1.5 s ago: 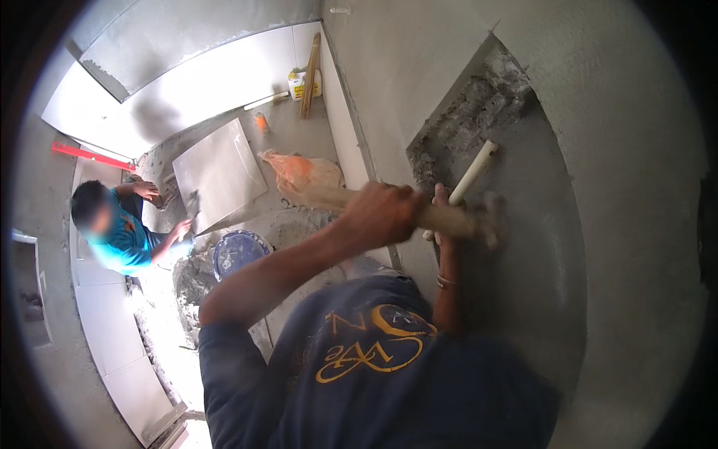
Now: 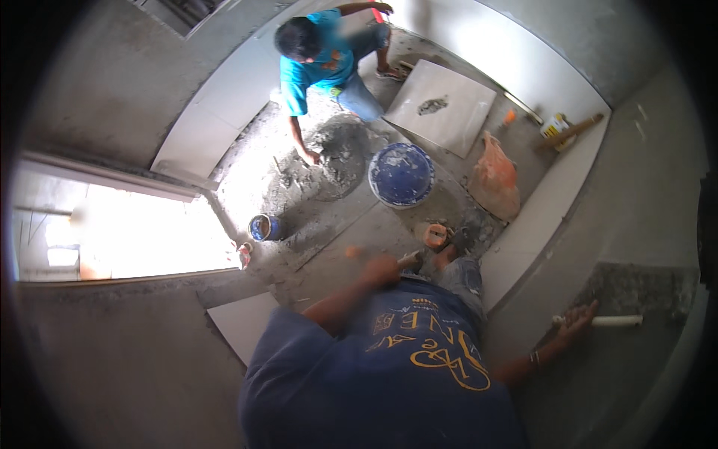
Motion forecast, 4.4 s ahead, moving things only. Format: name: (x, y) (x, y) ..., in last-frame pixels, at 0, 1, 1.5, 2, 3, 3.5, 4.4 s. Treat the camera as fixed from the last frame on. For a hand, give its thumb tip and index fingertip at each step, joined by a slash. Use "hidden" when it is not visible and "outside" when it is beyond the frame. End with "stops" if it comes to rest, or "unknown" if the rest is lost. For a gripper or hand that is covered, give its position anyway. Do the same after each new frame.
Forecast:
claw hammer with wooden handle: (406, 263) (404, 272) (411, 272) (390, 267) (395, 272) (384, 271) (533, 259)
white pipe chisel holder: (598, 321) (602, 320) (602, 324) (596, 312) (594, 312) (589, 296) (582, 314)
left hand: (395, 276)/(392, 272) (396, 283)/(391, 280) (400, 281)/(399, 277) (383, 275)/(377, 265) (386, 278)/(379, 273) (375, 280)/(366, 273) (517, 292)/(528, 270)
right hand: (595, 302)/(583, 318) (599, 303)/(587, 322) (604, 309)/(592, 323) (601, 314)/(586, 305) (594, 303)/(579, 304) (578, 301)/(580, 303) (568, 316)/(572, 311)

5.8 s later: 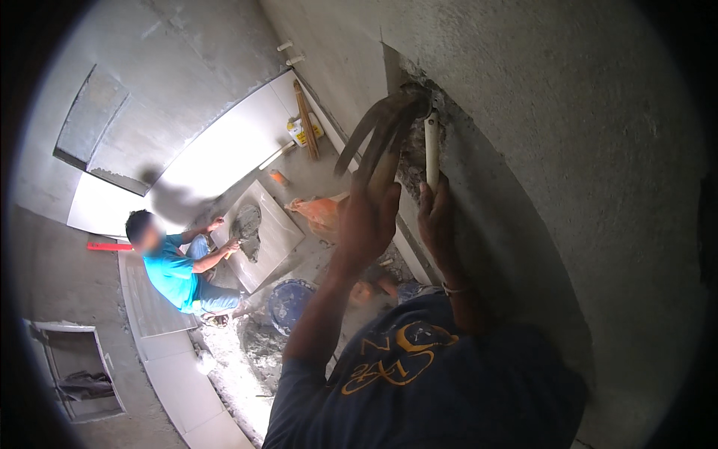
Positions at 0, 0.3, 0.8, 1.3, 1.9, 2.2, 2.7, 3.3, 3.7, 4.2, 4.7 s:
claw hammer with wooden handle: (384, 168) (394, 176) (327, 330) (307, 363) (361, 263) (384, 268) (404, 249) (414, 191) (416, 195) (360, 224) (322, 228)
white pipe chisel holder: (433, 165) (438, 178) (435, 183) (420, 174) (434, 206) (432, 202) (415, 190) (418, 182) (417, 173) (429, 204) (430, 228)
left hand: (395, 180)/(377, 166) (400, 197)/(386, 189) (338, 332)/(340, 335) (314, 361)/(321, 366) (370, 276)/(359, 265) (385, 278)/(376, 261) (396, 242)/(396, 223) (398, 205)/(398, 182) (402, 202)/(398, 187) (377, 237)/(368, 232) (331, 243)/(328, 239)
right hand: (422, 185)/(430, 174) (427, 195)/(432, 184) (429, 178)/(427, 194) (410, 169)/(407, 189) (413, 204)/(414, 219) (410, 197)/(413, 215) (394, 178)/(392, 195) (388, 170)/(387, 184) (391, 172)/(389, 184) (409, 197)/(409, 213) (417, 242)/(424, 233)

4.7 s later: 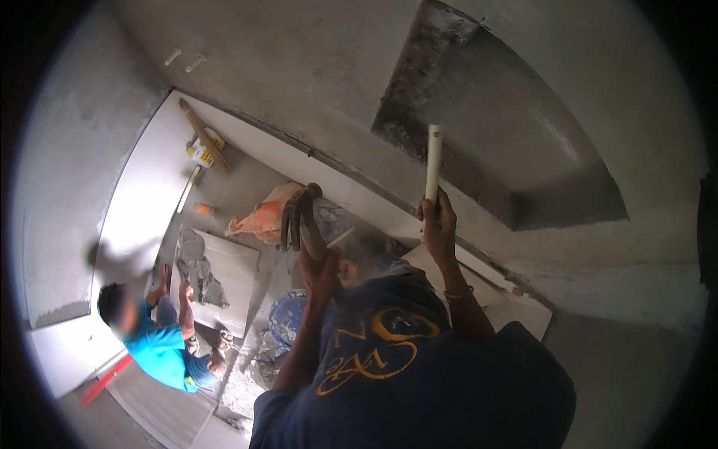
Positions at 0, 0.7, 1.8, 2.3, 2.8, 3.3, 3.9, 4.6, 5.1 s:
claw hammer with wooden handle: (313, 238) (346, 205) (362, 132) (363, 121) (399, 122) (413, 129) (404, 113) (363, 185) (335, 214)
white pipe chisel holder: (432, 182) (416, 138) (426, 138) (432, 129) (447, 136) (454, 136) (454, 123) (390, 182) (430, 145)
left hand: (335, 249)/(325, 246) (357, 230)/(341, 218) (367, 159)/(345, 140) (387, 150)/(366, 128) (401, 159)/(382, 135) (418, 158)/(391, 132) (408, 145)/(383, 126) (377, 208)/(369, 213) (355, 237)/(342, 226)
right hand: (427, 201)/(426, 189) (422, 165)/(426, 147) (424, 155)/(426, 145) (436, 155)/(437, 138) (453, 153)/(452, 134) (458, 146)/(453, 131) (457, 132)/(453, 132) (394, 200)/(395, 186) (437, 171)/(438, 154)

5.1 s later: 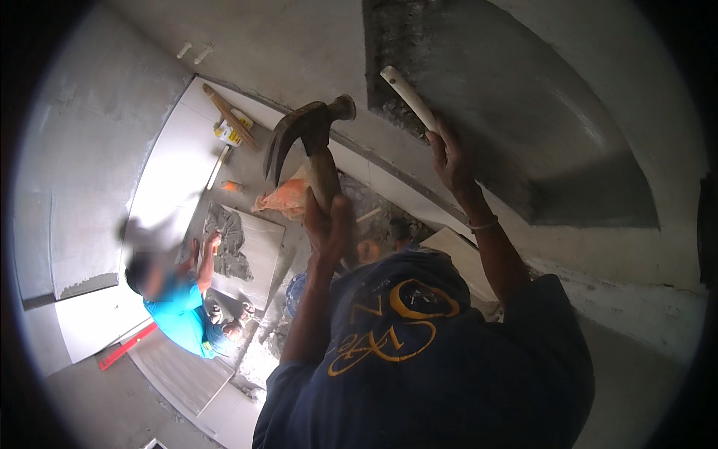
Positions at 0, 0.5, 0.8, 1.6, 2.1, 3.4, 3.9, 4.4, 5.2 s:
claw hammer with wooden handle: (323, 174) (326, 125) (322, 72) (343, 27) (336, 30) (324, 76) (342, 64) (339, 42) (336, 57)
white pipe chisel holder: (423, 112) (419, 81) (409, 69) (405, 56) (410, 61) (428, 77) (419, 74) (419, 67) (421, 68)
left hand: (340, 194)/(332, 187) (342, 145)/(332, 145) (330, 100)/(301, 66) (332, 56)/(338, 18) (337, 59)/(329, 17) (329, 102)/(306, 73) (345, 96)/(319, 57) (356, 74)/(334, 34) (358, 77)/(336, 63)
right hand: (430, 138)/(431, 121) (422, 99)/(414, 102) (416, 86)/(419, 71) (406, 61)/(407, 47) (417, 76)/(419, 62) (429, 96)/(432, 84) (421, 90)/(428, 78) (422, 81)/(430, 70) (424, 81)/(431, 69)

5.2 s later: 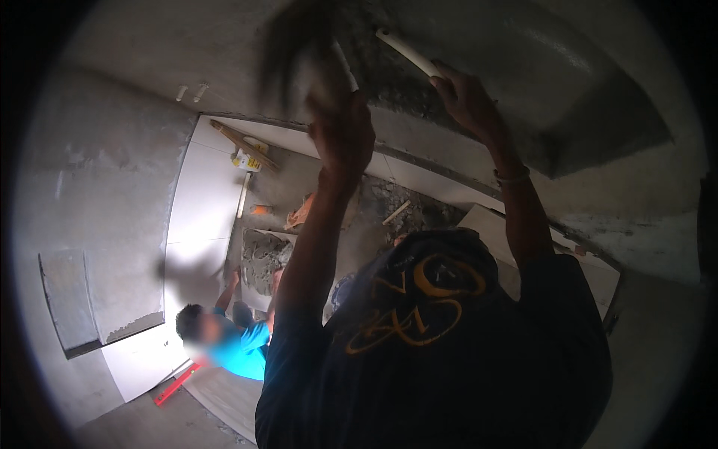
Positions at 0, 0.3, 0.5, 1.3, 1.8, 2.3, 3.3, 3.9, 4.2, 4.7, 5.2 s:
claw hammer with wooden handle: (331, 76) (345, 66) (359, 62) (366, 65) (363, 63) (355, 76) (342, 62) (365, 67) (326, 80) (337, 89) (360, 82)
left hand: (360, 93)/(333, 82) (366, 94)/(337, 77) (365, 97)/(344, 83) (367, 96)/(349, 79) (367, 92)/(347, 74) (360, 97)/(343, 76) (356, 87)/(330, 67) (360, 99)/(344, 87) (356, 103)/(331, 87) (355, 102)/(336, 97) (364, 101)/(344, 95)
right hand: (433, 80)/(436, 64) (435, 80)/(437, 66) (435, 78)/(438, 66) (438, 82)/(441, 71) (441, 86)/(443, 74) (438, 89)/(438, 83) (438, 84)/(438, 73) (434, 82)/(434, 68) (435, 85)/(434, 71) (432, 86)/(432, 74) (437, 87)/(438, 80)

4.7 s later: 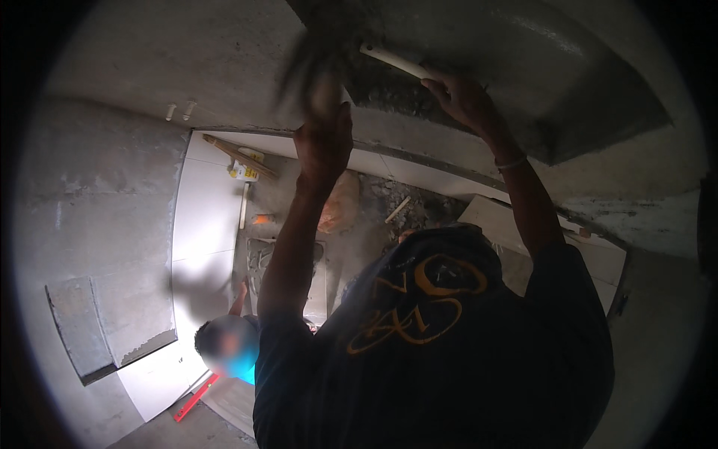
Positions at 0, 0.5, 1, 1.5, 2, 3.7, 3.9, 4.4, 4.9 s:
claw hammer with wooden handle: (325, 95) (350, 85) (377, 96) (349, 70) (344, 73) (361, 196) (365, 199) (401, 177) (393, 134)
white pipe chisel holder: (415, 71) (426, 69) (440, 84) (435, 76) (427, 75) (461, 126) (440, 103) (432, 87) (442, 92)
left hand: (346, 108)/(326, 103) (356, 105)/(335, 100) (379, 117)/(358, 110) (363, 103)/(340, 102) (360, 100)/(337, 98) (380, 212)/(375, 215) (388, 208)/(377, 210) (422, 185)/(408, 188) (408, 145)/(397, 152)
right hand: (426, 83)/(426, 69) (432, 83)/(432, 76) (445, 88)/(446, 76) (442, 91)/(444, 77) (434, 87)/(436, 73) (478, 136)/(470, 121) (458, 114)/(452, 102) (451, 99)/(442, 84) (449, 99)/(441, 84)

